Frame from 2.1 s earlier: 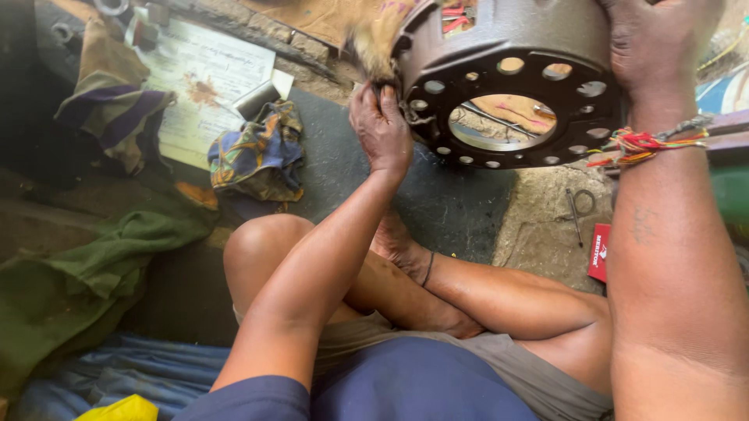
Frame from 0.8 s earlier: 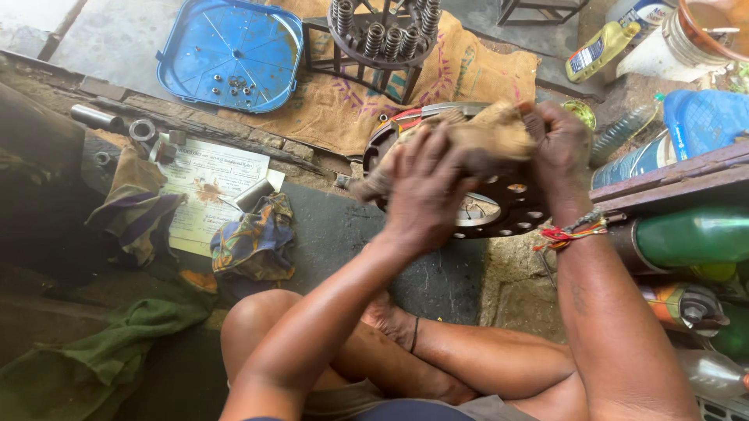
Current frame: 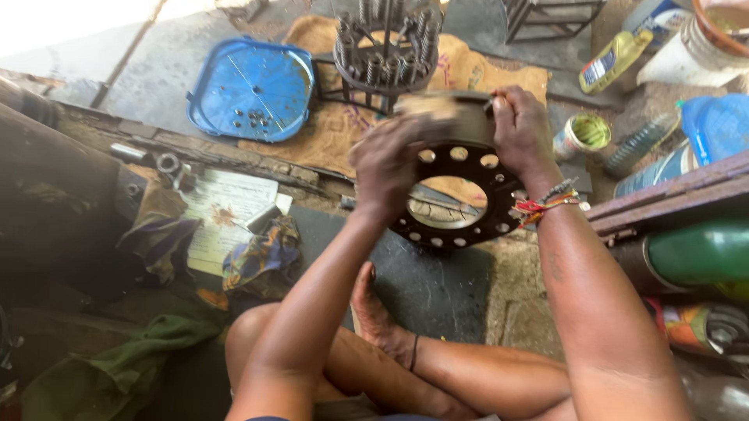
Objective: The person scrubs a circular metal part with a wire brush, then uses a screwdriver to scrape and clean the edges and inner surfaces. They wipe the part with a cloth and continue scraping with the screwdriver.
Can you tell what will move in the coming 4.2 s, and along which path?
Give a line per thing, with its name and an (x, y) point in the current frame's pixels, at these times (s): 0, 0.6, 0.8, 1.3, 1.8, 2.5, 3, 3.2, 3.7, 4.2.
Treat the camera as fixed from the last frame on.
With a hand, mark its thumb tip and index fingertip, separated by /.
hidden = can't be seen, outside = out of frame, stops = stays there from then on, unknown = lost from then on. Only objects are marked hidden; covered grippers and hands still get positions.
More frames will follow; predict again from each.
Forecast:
round metal clutch cover with holes: (454, 173) (448, 166) (444, 170) (443, 169) (501, 184) (510, 186) (501, 184) (504, 181) (515, 188) (498, 181)
dirty brown rag: (419, 117) (361, 158) (353, 180) (356, 193) (394, 166) (364, 226) (405, 220) (414, 222) (443, 262) (437, 198)
left hand: (417, 144)/(416, 125) (366, 182)/(366, 172) (359, 195)/(365, 193) (363, 195)/(370, 199) (396, 176)/(394, 167) (406, 217)/(411, 216) (406, 233)/(405, 225) (403, 223)/(403, 216) (451, 257)/(452, 254) (430, 237)/(439, 220)
right hand: (499, 99)/(496, 94) (494, 108)/(502, 100) (496, 110)/(502, 102) (500, 107)/(501, 101) (580, 138)/(585, 147) (582, 137)/(601, 133) (568, 135)/(582, 132) (577, 133)/(596, 133) (593, 142)/(612, 141) (565, 132)/(584, 132)

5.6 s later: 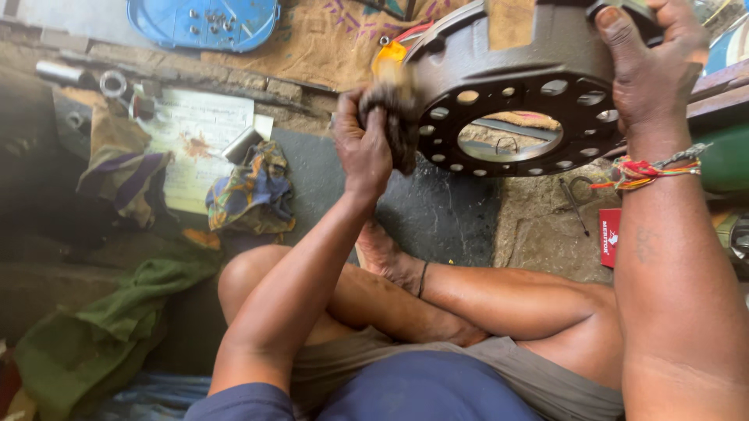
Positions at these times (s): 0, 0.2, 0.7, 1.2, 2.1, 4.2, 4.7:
round metal clutch cover with holes: (515, 91) (520, 88) (513, 92) (516, 100) (528, 91) hidden (484, 72)
dirty brown rag: (392, 105) (429, 89) (356, 171) (337, 192) (416, 101) (442, 232) (445, 116)
left hand: (388, 110)/(389, 98) (417, 126)/(414, 104) (378, 188)/(361, 176) (379, 202)/(376, 195) (435, 123)/(403, 72) unknown
right hand: (601, 14)/(620, 12) (597, 22)/(619, 16) (597, 36)/(624, 25) (596, 37)/(619, 31) (605, 28)/(626, 3) (445, 208)/(466, 187) (460, 131)/(446, 110)

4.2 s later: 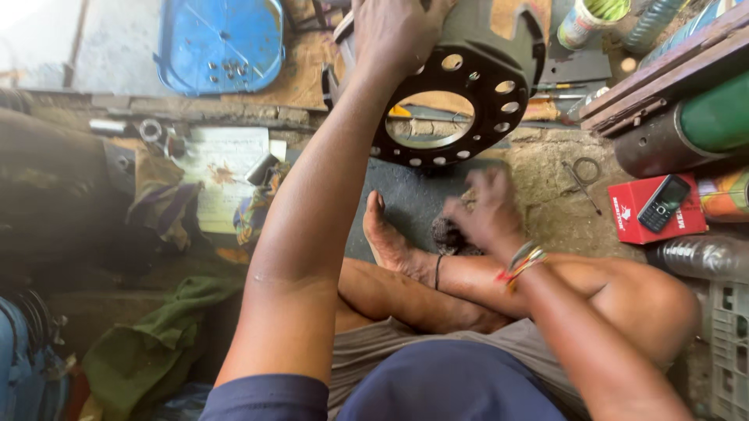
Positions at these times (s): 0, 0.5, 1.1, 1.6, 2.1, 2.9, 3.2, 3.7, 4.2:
round metal clutch cover with holes: hidden (460, 76) (450, 84) (456, 81) (458, 95) (448, 94) (450, 89) (452, 93) (453, 96)
dirty brown rag: (454, 228) (434, 119) (387, 151) (384, 173) (545, 76) (521, 62) (536, 107) (519, 132) (487, 156)
right hand: (453, 206)/(470, 184) (449, 130)/(436, 114) (380, 149)/(378, 141) (404, 148)/(400, 125) (518, 95)/(533, 70) (485, 96)/(506, 62) (534, 86)/(537, 79) (527, 104)/(517, 125) (519, 121)/(506, 125)

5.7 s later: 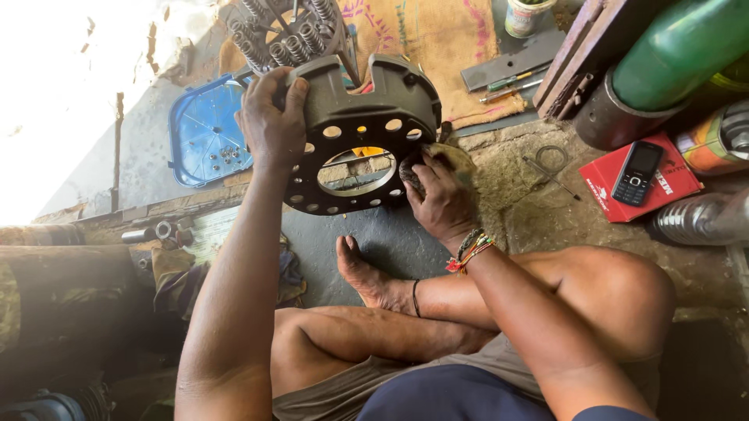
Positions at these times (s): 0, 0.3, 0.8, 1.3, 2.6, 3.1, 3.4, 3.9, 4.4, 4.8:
round metal clutch cover with holes: (357, 134) (356, 134) (360, 138) (358, 131) (340, 130) (344, 134) (330, 143) (332, 148) (336, 144) (320, 150)
dirty brown rag: (435, 164) (417, 178) (446, 148) (444, 127) (365, 152) (362, 206) (383, 113) (362, 100) (431, 95) (403, 84)
left hand: (302, 81)/(290, 74) (304, 84)/(291, 75) (301, 85)/(288, 77) (302, 85)/(286, 75) (309, 87)/(292, 79) (306, 89)/(289, 78) (306, 91)/(287, 79) (305, 101)/(286, 90) (280, 111)/(265, 104) (249, 136)/(239, 132)
right hand: (404, 181)/(415, 165) (402, 155)/(418, 162) (418, 175)/(423, 179) (407, 166)/(418, 161) (349, 175)/(357, 165) (363, 174)/(372, 167) (361, 154)/(373, 121) (364, 124)/(353, 101) (435, 103)/(433, 81) (405, 88)/(393, 57)

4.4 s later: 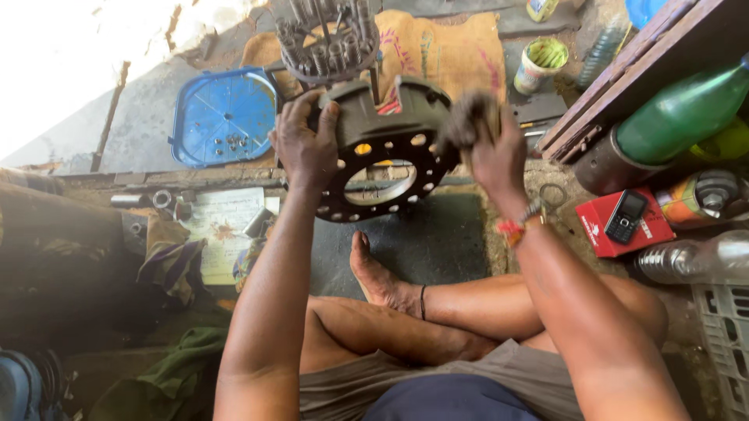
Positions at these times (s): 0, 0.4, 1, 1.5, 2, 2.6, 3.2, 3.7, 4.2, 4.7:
round metal clutch cover with holes: (377, 146) (361, 148) (332, 172) (322, 168) (325, 173) (327, 169) (336, 162) (343, 158) (366, 160) (351, 147)
dirty brown rag: (470, 120) (444, 107) (362, 119) (408, 153) (392, 147) (398, 168) (413, 212) (439, 234) (440, 248) (440, 248)
left hand: (335, 105)/(319, 96) (300, 122)/(287, 117) (312, 121)/(305, 95) (315, 143)/(276, 110) (309, 137)/(274, 119) (292, 129)/(272, 117) (292, 120)/(276, 103) (314, 115)/(298, 99) (331, 118)/(311, 121) (317, 103)/(299, 100)
right hand: (472, 129)/(473, 109) (444, 110)/(438, 81) (356, 161)/(346, 122) (394, 174)/(394, 157) (390, 153)/(389, 136) (395, 181)/(409, 146) (412, 221)/(424, 203) (471, 200)/(472, 195) (490, 202)/(495, 199) (470, 161)/(473, 164)

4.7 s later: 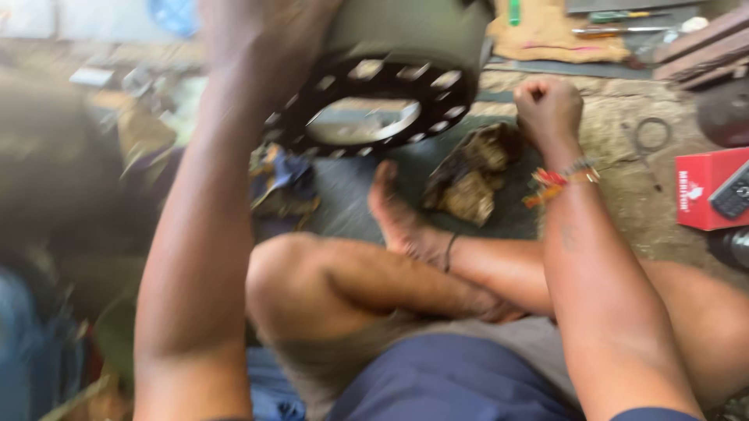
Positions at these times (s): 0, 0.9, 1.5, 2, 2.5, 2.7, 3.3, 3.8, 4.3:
round metal clutch cover with holes: (374, 70) (373, 108) (363, 76) (419, 80) (379, 131) (368, 146) (361, 145) (356, 159) (350, 165)
green-handled screwdriver: (514, 9) outside (471, 1) outside (524, 94) (564, 95) (449, 111) (353, 93) (321, 125)
small white cloth: (468, 7) (468, 7) (466, 18) outside (444, 94) (406, 129) (424, 187) hidden hidden
left hand: outside (325, 55)/(311, 24) (319, 55)/(303, 17) (420, 37)/(406, 12) (410, 74)/(437, 41) (390, 89)/(420, 51) (370, 85)/(367, 44) (368, 90)/(375, 49) (344, 105)/(349, 61)
right hand: (520, 90)/(521, 94) (505, 67)/(520, 47) (467, 73)/(472, 77) (548, 74)/(520, 50) (513, 106)/(503, 98) (512, 46)/(514, 59) (441, 72)/(443, 71) (403, 60)/(419, 60) (373, 79)/(389, 76)

